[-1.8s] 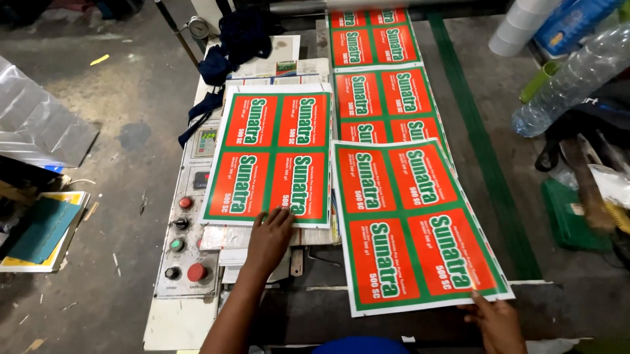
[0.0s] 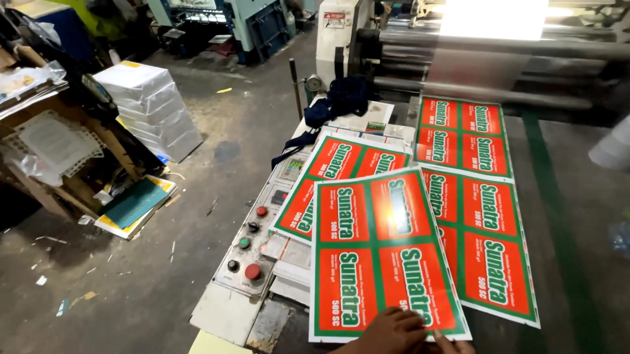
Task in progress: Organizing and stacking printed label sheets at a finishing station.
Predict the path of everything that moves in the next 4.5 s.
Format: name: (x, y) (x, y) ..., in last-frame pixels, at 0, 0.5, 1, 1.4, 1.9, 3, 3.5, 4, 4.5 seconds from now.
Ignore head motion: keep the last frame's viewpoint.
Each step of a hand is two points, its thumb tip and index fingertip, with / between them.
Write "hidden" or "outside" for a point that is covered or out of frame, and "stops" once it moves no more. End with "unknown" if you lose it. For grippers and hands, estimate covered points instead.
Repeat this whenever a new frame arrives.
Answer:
red and green Sunatra label sheet: (340, 169) (340, 189) (350, 193) (363, 199) (374, 209) (440, 276) (453, 284) (466, 292) (468, 255)
red and green Sunatra label sheet: (377, 246) (432, 266) (461, 277) (476, 282) (474, 251) (479, 164) stops
red and green Sunatra label sheet: hidden hidden hidden (372, 151) (372, 151) (372, 151) (348, 191) (354, 201) (370, 215)
left hand: (419, 345)/(421, 333) (350, 271)/(348, 253) (335, 250)/(336, 249) (342, 270)/(343, 264) (350, 279)/(351, 272) (357, 269)/(357, 253) (342, 253)/(340, 252) (352, 269)/(349, 269) (360, 282)/(359, 278)

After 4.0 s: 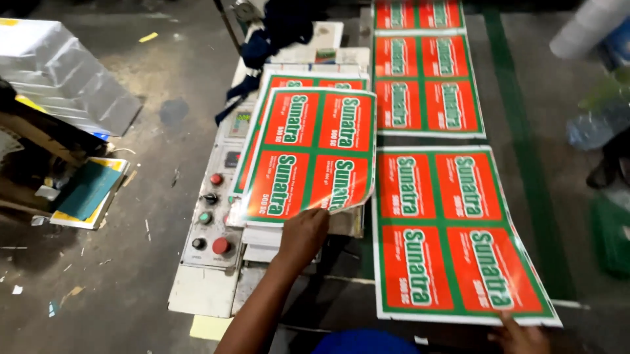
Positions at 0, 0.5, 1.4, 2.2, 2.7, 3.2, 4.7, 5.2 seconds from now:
red and green Sunatra label sheet: (443, 224) (444, 191) (424, 25) stops
red and green Sunatra label sheet: (313, 152) (339, 165) (360, 209) (418, 206) (465, 203) (398, 87) stops
red and green Sunatra label sheet: (315, 84) (315, 84) (315, 84) (295, 145) (323, 142) (315, 146) hidden hidden
red and green Sunatra label sheet: hidden hidden hidden hidden (329, 76) (329, 76) (317, 168) (310, 155)
left hand: (327, 220)/(324, 220) (337, 231)/(336, 227) (389, 273)/(389, 256) (314, 202)/(312, 201) (317, 214)/(318, 210) (306, 203)/(306, 193) (332, 262)/(335, 211) (306, 216)/(308, 209)
right hand: (502, 313)/(506, 300) (477, 262)/(476, 257) (430, 271)/(427, 260) unknown

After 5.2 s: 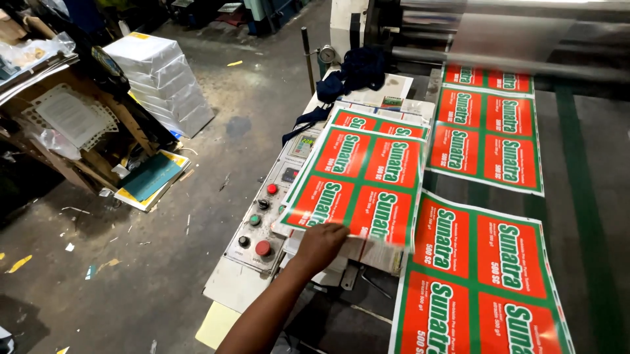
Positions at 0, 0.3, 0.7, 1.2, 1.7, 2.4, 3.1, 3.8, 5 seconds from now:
red and green Sunatra label sheet: hidden hidden (487, 231) (494, 177) (526, 73) stops
red and green Sunatra label sheet: (357, 185) (352, 186) (366, 189) (373, 185) (390, 191) (451, 222) (483, 211) (508, 106) (508, 106)
red and green Sunatra label sheet: (374, 125) (374, 125) (374, 125) (374, 125) (374, 125) (374, 125) (380, 160) (422, 176) (489, 240)
red and green Sunatra label sheet: hidden hidden hidden hidden hidden hidden hidden (351, 125) (362, 163)
left hand: (343, 241)/(346, 235) (346, 238)/(350, 231) (345, 242)/(348, 233) (348, 244)/(351, 233) (388, 273)/(400, 260) (402, 279)/(409, 264) (354, 242)/(359, 234) (404, 283)/(410, 270) (357, 233)/(359, 229)

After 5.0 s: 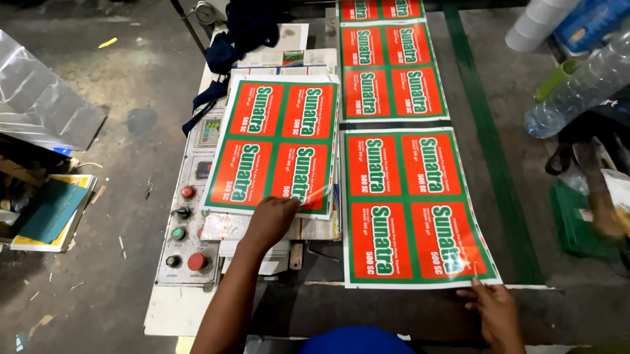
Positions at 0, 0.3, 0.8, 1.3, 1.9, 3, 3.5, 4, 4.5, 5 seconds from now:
red and green Sunatra label sheet: (408, 200) (404, 178) (367, 33) stops
red and green Sunatra label sheet: (276, 141) (275, 141) (294, 162) (339, 192) (412, 211) (374, 26) stops
red and green Sunatra label sheet: hidden hidden (268, 139) (268, 139) (268, 139) (286, 188) (329, 210) (402, 217) (412, 222) (402, 199)
red and green Sunatra label sheet: hidden hidden hidden hidden hidden (234, 125) (234, 125) (234, 125) (266, 149) (269, 175)
left hand: (297, 212)/(297, 207) (294, 208)/(294, 203) (330, 239)/(331, 228) (365, 258)/(364, 247) (299, 218)/(298, 208) (342, 251)/(342, 245) (364, 260)/(359, 251) (301, 222)/(299, 204) (288, 205)/(284, 206) (302, 230)/(299, 228)
right hand: (474, 281)/(472, 275) (460, 247)/(458, 243) (430, 257)/(424, 249) (403, 256)/(398, 249) (478, 287)/(475, 280) (432, 263)/(426, 253) (417, 261)/(413, 255) (478, 284)/(482, 271) (485, 302)/(486, 294) (462, 266)/(462, 259)

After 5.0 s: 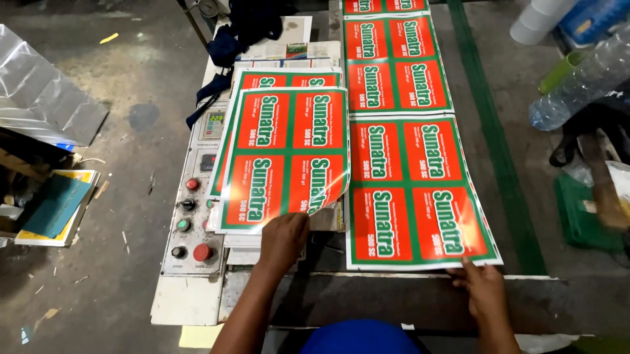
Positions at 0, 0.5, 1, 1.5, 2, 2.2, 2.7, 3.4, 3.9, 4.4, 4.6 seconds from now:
red and green Sunatra label sheet: (411, 185) (390, 78) stops
red and green Sunatra label sheet: (287, 154) (307, 173) (333, 207) (410, 201) (418, 201) (410, 190) (379, 19) stops
red and green Sunatra label sheet: (287, 81) (287, 81) (287, 81) (287, 81) (281, 129) (284, 136) (281, 159) (318, 201) (386, 198) (421, 210) (424, 208)
red and green Sunatra label sheet: hidden hidden hidden hidden hidden (284, 79) (284, 79) (284, 79) (284, 79) (278, 129) (283, 128)
left hand: (307, 222)/(304, 220) (356, 254)/(358, 246) (364, 252)/(363, 242) (302, 211)/(301, 193) (294, 197)/(292, 196) (301, 213)/(299, 211) (316, 226)/(313, 224) (383, 272)/(381, 259) (316, 217)/(309, 191) (298, 203)/(300, 201) (297, 194)/(291, 198)
right hand: (465, 258)/(464, 251) (423, 266)/(418, 257) (420, 261)/(415, 257) (475, 279)/(474, 273) (484, 295)/(483, 289) (471, 287)/(468, 280) (466, 266)/(460, 261) (408, 259)/(403, 254) (462, 269)/(463, 258) (489, 297)/(487, 291) (489, 301)/(488, 294)

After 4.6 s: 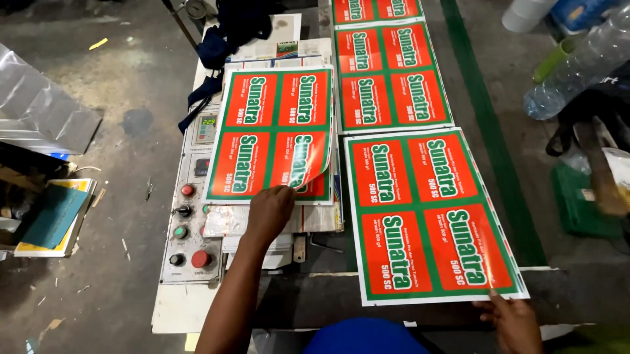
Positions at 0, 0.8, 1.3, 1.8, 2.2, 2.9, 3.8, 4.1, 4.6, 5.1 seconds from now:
red and green Sunatra label sheet: (421, 206) outside stops
red and green Sunatra label sheet: (274, 130) (271, 178) (314, 210) (383, 195) (411, 203) (407, 188) (394, 131) (388, 104) stops
red and green Sunatra label sheet: hidden (248, 108) (248, 108) (248, 108) (248, 108) (261, 160) (254, 169) (244, 168) (305, 181) (378, 173)
left hand: (293, 194)/(287, 198) (335, 244)/(334, 236) (390, 279)/(389, 267) (309, 210)/(308, 196) (300, 209)/(301, 195) (298, 223)/(292, 228) (305, 236)/(301, 235) (304, 238)/(301, 232) (376, 264)/(377, 247) (310, 207)/(300, 188)
right hand: (492, 292)/(490, 285) (458, 256)/(453, 248) (403, 261)/(397, 257) (467, 260)/(464, 256) (495, 274)/(492, 270) (478, 261)/(475, 255) (451, 182)/(450, 177) (448, 177)/(444, 176) (389, 245)/(380, 245) (462, 243)/(457, 239)

